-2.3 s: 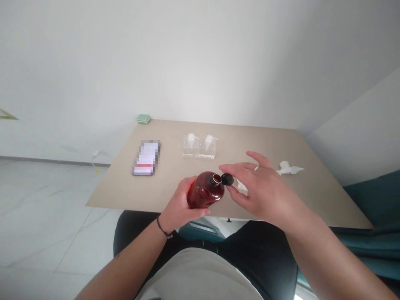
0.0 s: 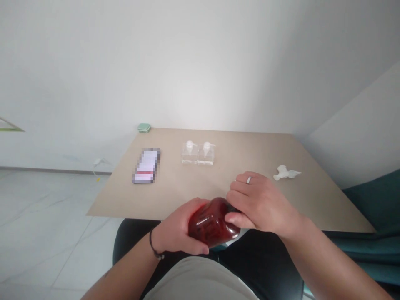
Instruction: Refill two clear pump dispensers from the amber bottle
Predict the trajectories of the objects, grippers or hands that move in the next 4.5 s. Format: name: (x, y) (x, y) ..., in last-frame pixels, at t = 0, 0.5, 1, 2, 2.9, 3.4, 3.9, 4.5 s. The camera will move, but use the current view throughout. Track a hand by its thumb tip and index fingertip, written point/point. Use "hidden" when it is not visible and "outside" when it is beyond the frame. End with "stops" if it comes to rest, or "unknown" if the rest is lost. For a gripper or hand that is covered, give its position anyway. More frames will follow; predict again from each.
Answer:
amber bottle: (212, 223) (217, 223) (222, 190) (227, 150) stops
black bottle cap: (232, 208) hidden hidden (232, 136) (230, 138) stops
left hand: (213, 256)/(218, 211) (215, 247)/(216, 208) unknown
right hand: (224, 219)/(237, 212) (228, 206)/(242, 216) (234, 220)/(229, 189) (221, 157)/(235, 139) (238, 152)/(250, 138) (261, 190)/(262, 180) (260, 187)/(260, 181) (258, 186)/(259, 181)

